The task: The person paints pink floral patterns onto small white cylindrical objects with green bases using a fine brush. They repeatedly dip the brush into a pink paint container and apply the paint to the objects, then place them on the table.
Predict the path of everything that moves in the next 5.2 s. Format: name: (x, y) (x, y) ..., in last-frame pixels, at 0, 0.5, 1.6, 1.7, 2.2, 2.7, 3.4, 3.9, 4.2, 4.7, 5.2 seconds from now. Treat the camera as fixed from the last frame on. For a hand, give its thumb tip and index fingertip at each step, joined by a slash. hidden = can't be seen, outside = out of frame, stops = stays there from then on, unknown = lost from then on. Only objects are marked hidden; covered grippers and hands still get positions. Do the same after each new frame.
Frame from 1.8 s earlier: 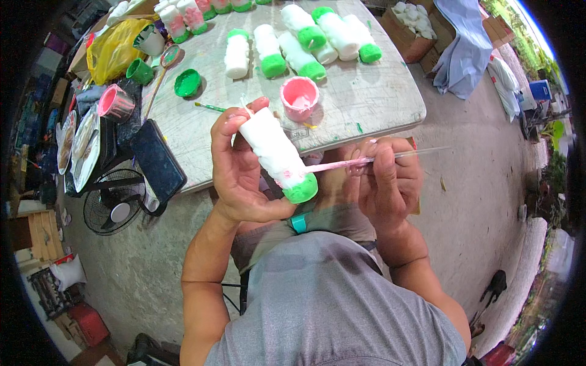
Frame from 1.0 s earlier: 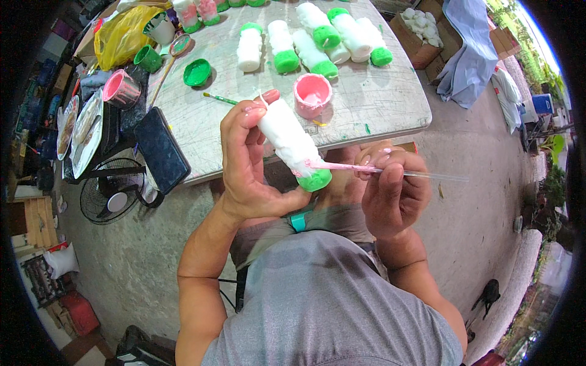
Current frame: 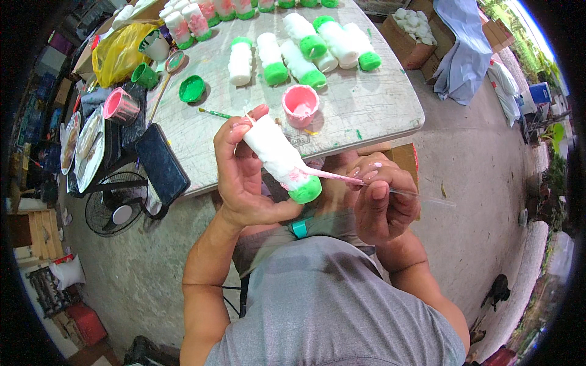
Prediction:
white candle with green base and pink flowers: (281, 157) (278, 160) (280, 171) (278, 171) (282, 173) (284, 174) (290, 164) (291, 165) (290, 165) (292, 168) (299, 176)
pink-tipped paintbrush with clear handle: (373, 185) (371, 179) (356, 153) (357, 150) (350, 140) (346, 146) (357, 232) (383, 165) (383, 182) (368, 189) (388, 149)
left hand: (304, 194)/(249, 125) (302, 199)/(244, 122) (293, 231)/(248, 123) (291, 239)/(249, 122) (292, 243)/(255, 122) (298, 232)/(257, 125) (303, 192)/(257, 126) (303, 193)/(260, 125) (305, 192)/(260, 127) (305, 200)/(262, 127) (306, 211)/(275, 132)
right hand: (376, 188)/(371, 178) (386, 182)/(374, 176) (374, 144)/(359, 145) (376, 139)/(363, 140) (369, 119)/(355, 130) (368, 121)/(356, 133) (322, 230)/(346, 211) (378, 157)/(375, 154) (371, 173)/(376, 170) (357, 203)/(365, 183) (382, 143)/(374, 143)

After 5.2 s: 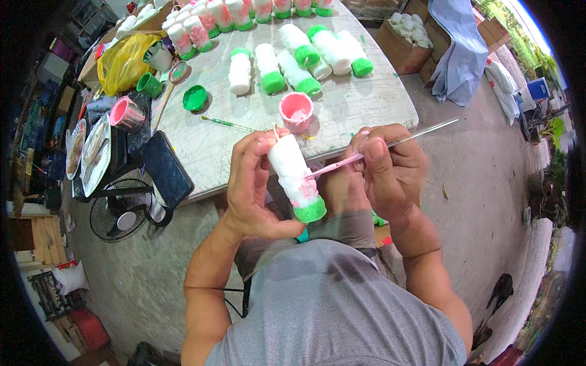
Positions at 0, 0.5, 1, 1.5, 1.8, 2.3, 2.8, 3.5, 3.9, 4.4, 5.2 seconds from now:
white candle with green base and pink flowers: (296, 178) (292, 175) (296, 180) (296, 179) (297, 175) (296, 172) (286, 162) (284, 160) (283, 161) (282, 168) (282, 167)
pink-tipped paintbrush with clear handle: (378, 149) (382, 156) (367, 135) (353, 148) (378, 173) (375, 167) (364, 99) (371, 104) (388, 98) (358, 199) (363, 202)
left hand: (304, 211)/(272, 136) (303, 213)/(269, 134) (303, 211)/(278, 141) (299, 205)/(276, 139) (304, 202)/(277, 137) (305, 201)/(275, 134) (292, 193)/(257, 124) (291, 189)/(252, 121) (291, 191)/(251, 123) (291, 192)/(252, 128) (295, 194)/(253, 125)
right hand: (372, 143)/(365, 144) (375, 150)/(371, 149) (352, 129)/(351, 136) (365, 130)/(359, 141) (369, 163)/(366, 166) (367, 156)/(364, 159) (336, 97)/(342, 94) (355, 108)/(356, 101) (381, 91)/(377, 94) (339, 202)/(345, 191) (347, 203)/(351, 192)

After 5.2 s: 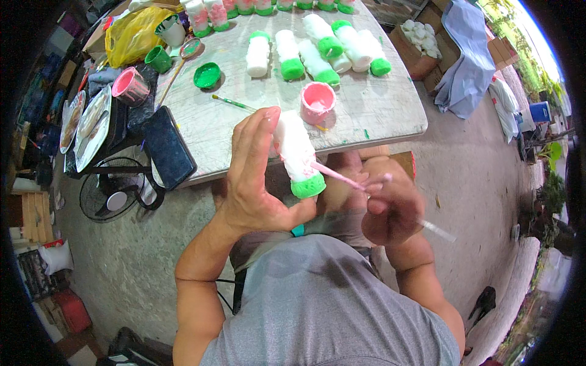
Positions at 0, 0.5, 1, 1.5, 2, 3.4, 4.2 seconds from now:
white candle with green base and pink flowers: (299, 155) (307, 165) (308, 165) (309, 168) (309, 175) (312, 170) (311, 165)
pink-tipped paintbrush with clear handle: (381, 197) (391, 146) (381, 199) (395, 164) (388, 151) (397, 156) (395, 151)
left hand: (306, 184)/(276, 107) (307, 196)/(287, 118) (307, 196)/(288, 116) (306, 199)/(302, 118) (304, 203)/(308, 126) (309, 198)/(302, 121) (311, 198)/(287, 117)
right hand: (365, 196)/(370, 186) (385, 140)/(374, 142) (358, 196)/(369, 184) (395, 162)/(386, 157) (380, 147)/(373, 144) (390, 150)/(381, 152) (390, 141)/(380, 147)

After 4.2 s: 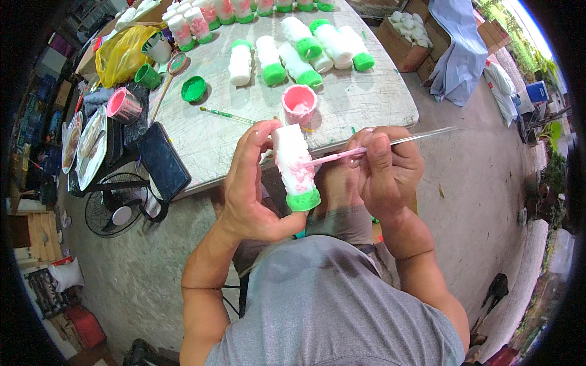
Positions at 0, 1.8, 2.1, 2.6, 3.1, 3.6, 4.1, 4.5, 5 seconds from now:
white candle with green base and pink flowers: (296, 167) (238, 145) (277, 159) (285, 158) (288, 166) (290, 168) (296, 168) stops
pink-tipped paintbrush with clear handle: (378, 146) (362, 91) (378, 86) (385, 127) (361, 152) (364, 139) (377, 128) (374, 134) (363, 183)
left hand: (300, 200)/(267, 123) (194, 167)/(246, 112) (291, 202)/(232, 109) (296, 194)/(246, 119) (298, 195)/(258, 121) (299, 199)/(260, 125) (304, 202)/(262, 125) (302, 201)/(276, 123) (298, 198)/(281, 120)
right hand: (372, 137)/(363, 143) (345, 96)/(345, 88) (368, 82)/(365, 84) (398, 114)/(387, 115) (362, 148)/(362, 144) (362, 132)/(359, 132) (382, 119)/(372, 121) (369, 134)/(364, 128) (347, 183)/(353, 166)

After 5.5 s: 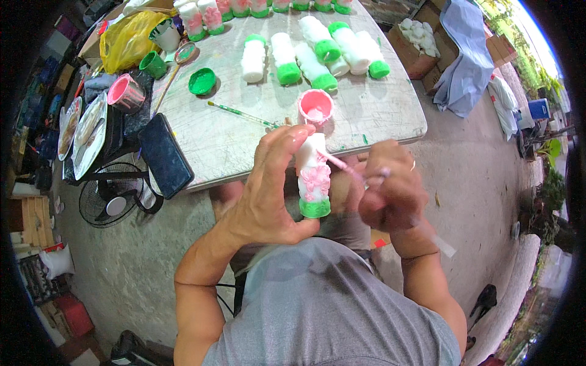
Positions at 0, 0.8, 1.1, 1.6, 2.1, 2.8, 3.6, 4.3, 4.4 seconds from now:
pink-tipped paintbrush with clear handle: (380, 194) (397, 157) (379, 169) (396, 159) (401, 171) (393, 185) (394, 165) (438, 156) (417, 152)
left hand: (309, 206)/(306, 127) (310, 205)/(312, 131) (310, 206)/(316, 130) (312, 206)/(310, 131) (309, 205)/(315, 130) (311, 207)/(311, 134) (315, 216)/(294, 128) (315, 212)/(288, 189) (313, 219)/(291, 191)
right hand: (354, 196)/(370, 178) (388, 154)/(386, 151) (383, 166)/(380, 164) (391, 153)/(386, 153) (387, 167)/(389, 160) (377, 180)/(384, 167) (393, 157)/(388, 155) (435, 173)/(427, 150) (405, 158)/(394, 141)

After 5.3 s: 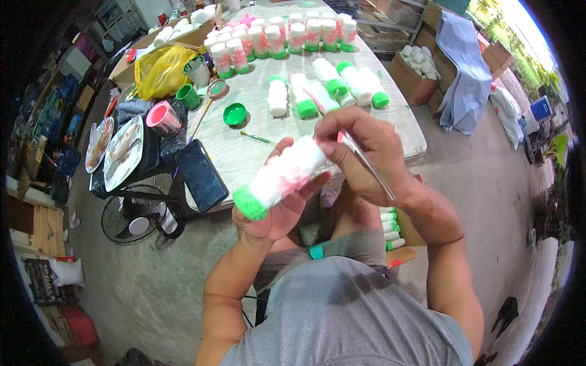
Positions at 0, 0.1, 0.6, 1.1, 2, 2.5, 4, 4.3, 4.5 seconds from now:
white candle with green base and pink flowers: (281, 177) (278, 148) (263, 52) (255, 55) (258, 51) (255, 49) (255, 49) hidden hidden
pink-tipped paintbrush with clear handle: (348, 141) (336, 93) (261, 28) (260, 36) (253, 31) (256, 28) hidden hidden hidden
white candle with green end: (277, 95) (277, 95) (277, 95) (277, 95) (277, 95) (277, 95) (284, 130) (205, 178) (191, 216)
left hand: (239, 203)/(287, 138) (249, 190)/(270, 135) (294, 178)/(274, 144) (300, 180)/(281, 145) (302, 184)/(285, 147) (302, 184)/(285, 148) (315, 169)/(234, 90) (221, 202)/(175, 141) (161, 266)/(206, 164)
right hand: (328, 142)/(323, 128) (323, 106)/(314, 90) (265, 37)/(257, 32) (259, 38)/(250, 35) (257, 37)/(253, 32) (256, 41)/(254, 33) (376, 50)/(355, 36) (333, 221)/(325, 227) (331, 213)/(328, 214)

